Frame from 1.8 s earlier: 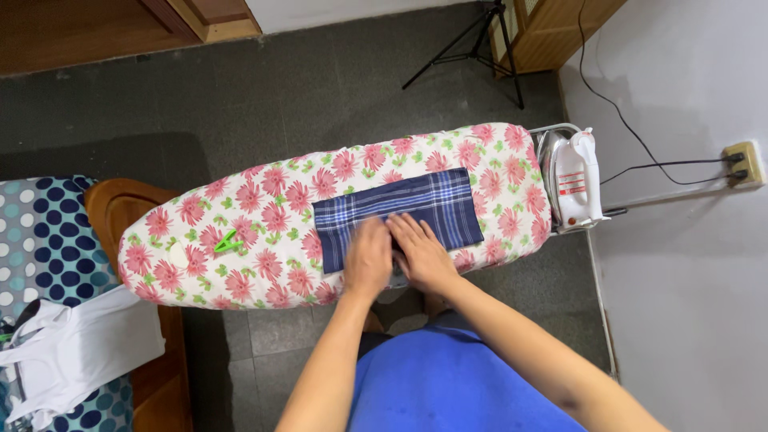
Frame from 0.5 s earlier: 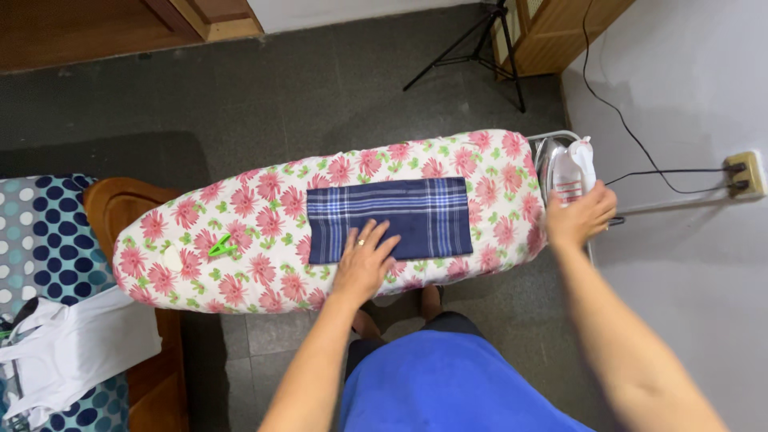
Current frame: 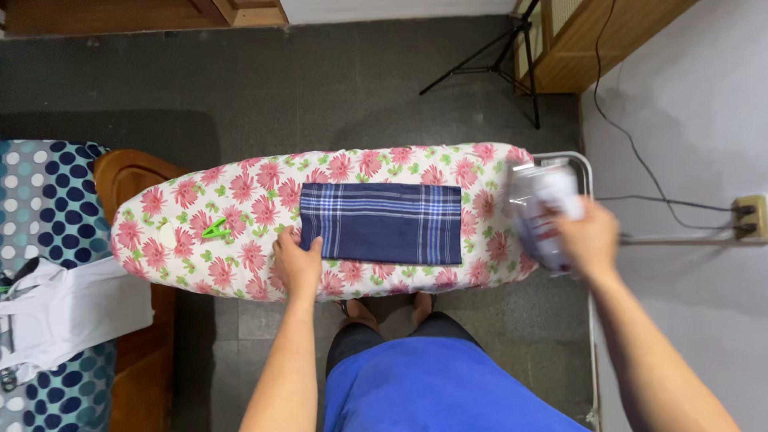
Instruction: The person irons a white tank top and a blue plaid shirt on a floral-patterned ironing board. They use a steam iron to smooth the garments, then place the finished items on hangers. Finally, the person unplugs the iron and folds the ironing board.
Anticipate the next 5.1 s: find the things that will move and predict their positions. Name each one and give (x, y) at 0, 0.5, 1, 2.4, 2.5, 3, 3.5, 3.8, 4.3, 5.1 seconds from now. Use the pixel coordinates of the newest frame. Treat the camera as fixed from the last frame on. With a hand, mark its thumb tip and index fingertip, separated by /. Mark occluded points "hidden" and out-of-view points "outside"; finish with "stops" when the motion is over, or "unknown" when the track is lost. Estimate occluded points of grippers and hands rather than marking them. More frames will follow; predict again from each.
blue plaid handkerchief: (380, 223) (380, 223) (380, 223) (380, 223) (380, 223) (380, 223) (380, 223) (392, 225) (426, 232) (435, 224)
white steam iron: (544, 216) (406, 223) (395, 237) (296, 237) (283, 246) (377, 214) (509, 221) (600, 233) (606, 238) (502, 239)
left hand: (319, 241)/(291, 230) (324, 236)/(309, 236) (312, 225)/(304, 235) (259, 273)/(257, 267) (235, 265)/(229, 260) (358, 215)/(351, 188) (334, 225)/(318, 204) (332, 237)/(330, 219) (452, 248)/(454, 216) (395, 248)/(394, 225)
right hand: (554, 211)/(558, 207) (427, 219)/(443, 211) (436, 239)/(441, 221) (332, 237)/(346, 217) (316, 242)/(332, 228) (404, 211)/(422, 211) (523, 205)/(538, 207) (605, 218)/(618, 227) (600, 221)/(612, 230) (482, 230)/(487, 237)

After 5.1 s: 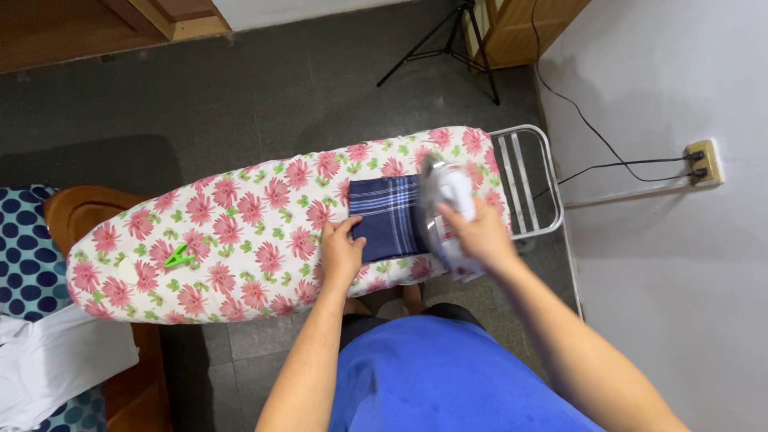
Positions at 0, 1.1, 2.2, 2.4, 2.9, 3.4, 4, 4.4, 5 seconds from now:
blue plaid handkerchief: (388, 217) (388, 217) (386, 218) (401, 215) (407, 212) (392, 214) (392, 214) (410, 218) (382, 204)
white steam iron: (449, 216) (379, 226) (500, 224) (516, 222) (523, 225) (431, 231) (411, 244) (479, 256) (415, 216)
left hand: (364, 241)/(360, 218) (305, 256)/(281, 235) (367, 232)/(364, 211) (391, 234)/(394, 206) (424, 233)/(423, 209) (380, 245)/(362, 219) (351, 263)/(331, 232) (396, 186)/(391, 174) (363, 206)/(360, 197)
right hand: (444, 212)/(450, 218) (378, 207)/(383, 219) (503, 207)/(503, 223) (520, 204)/(518, 221) (526, 207)/(524, 227) (431, 219)/(434, 223) (411, 235)/(416, 238) (482, 253)/(484, 255) (412, 203)/(419, 204)

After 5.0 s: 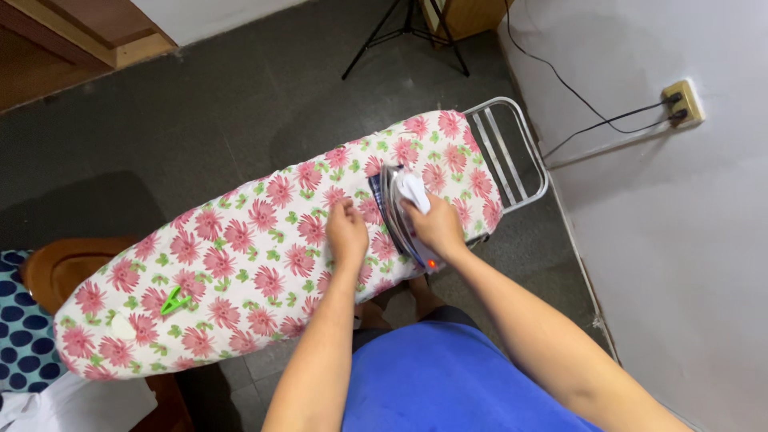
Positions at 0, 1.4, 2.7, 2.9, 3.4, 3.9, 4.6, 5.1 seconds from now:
blue plaid handkerchief: (380, 202) (380, 202) (380, 202) (380, 202) (380, 202) (375, 213) outside outside
white steam iron: (409, 216) (391, 236) (434, 220) (514, 177) (524, 153) (529, 171) hidden hidden
left hand: (356, 214)/(352, 205) (366, 275)/(355, 244) (377, 268)/(373, 244) (373, 267)/(368, 244) (385, 248)/(370, 241) (378, 236)/(363, 238) outside outside
right hand: (404, 204)/(411, 204) (386, 222)/(394, 224) (435, 200)/(445, 202) (507, 160)/(512, 170) (516, 142)/(521, 153) (438, 172)/(445, 144) outside outside

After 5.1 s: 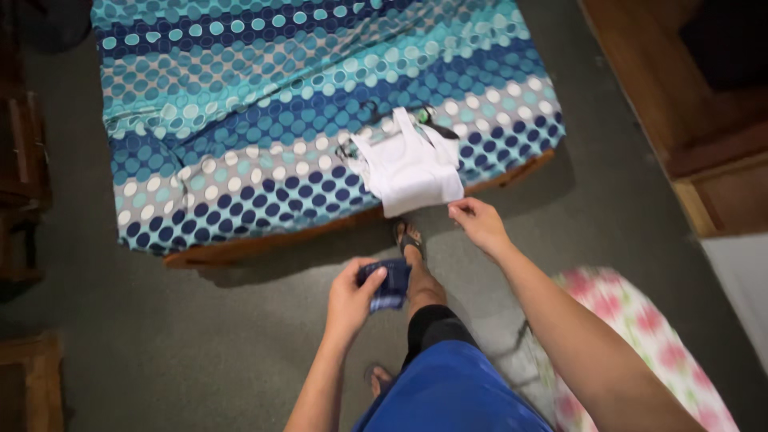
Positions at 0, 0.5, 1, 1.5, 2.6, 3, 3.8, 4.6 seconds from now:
blue plaid handkerchief: (386, 283) (389, 217) (394, 180) (535, 229) outside outside outside outside
green clothespin: (672, 409) (672, 409) (672, 409) (672, 409) (682, 391) outside outside outside
white tank top on a black hanger: (406, 166) (392, 192) (399, 184) (511, 209) (513, 389) outside outside outside
left hand: (383, 271)/(380, 266) (386, 213)/(385, 215) (395, 180)/(392, 178) (513, 235)/(520, 221) outside outside outside outside
right hand: (452, 210)/(452, 206) (391, 144)/(388, 123) (412, 145)/(405, 141) (596, 237)/(595, 228) (675, 395)/(687, 379) outside outside/(190, 413) outside

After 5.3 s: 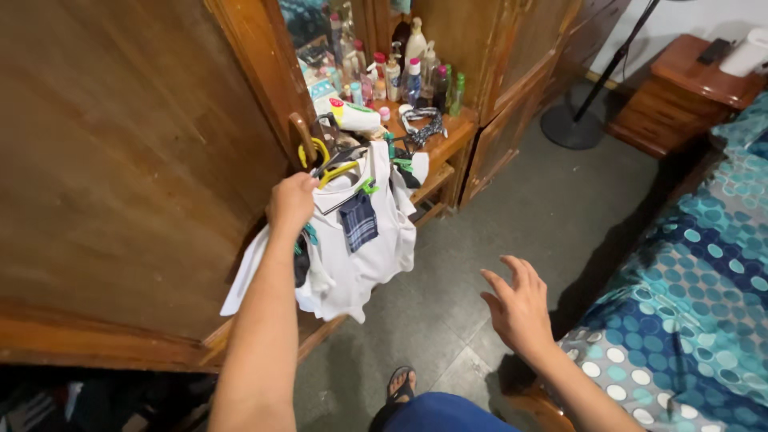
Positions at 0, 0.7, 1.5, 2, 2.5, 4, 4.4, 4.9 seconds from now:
green clothespin: (368, 187) (357, 201) hidden hidden hidden hidden hidden hidden
left hand: (315, 181)/(315, 183) (295, 228)/(286, 221) outside outside unknown
right hand: (484, 295)/(482, 269) (509, 344)/(514, 320) outside unknown

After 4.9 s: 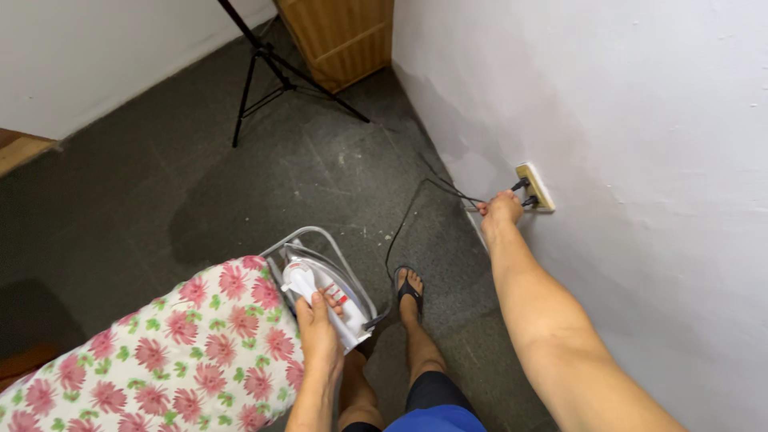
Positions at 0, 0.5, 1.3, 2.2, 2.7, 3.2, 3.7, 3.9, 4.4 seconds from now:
white steam iron: (324, 295) (325, 296) (325, 301) (319, 397) (264, 336) outside outside outside outside
left hand: (315, 294)/(326, 293) (310, 294)/(321, 293) (316, 293)/(325, 297) (269, 378)/(288, 356) (252, 326)/(249, 319) outside outside outside outside
right hand: (508, 188)/(500, 191) (507, 190)/(502, 189) (421, 225)/(427, 219) (355, 225)/(352, 223) (424, 346)/(422, 344) (343, 367)/(338, 363) (236, 418)/(215, 424) (192, 414)/(181, 410) outside

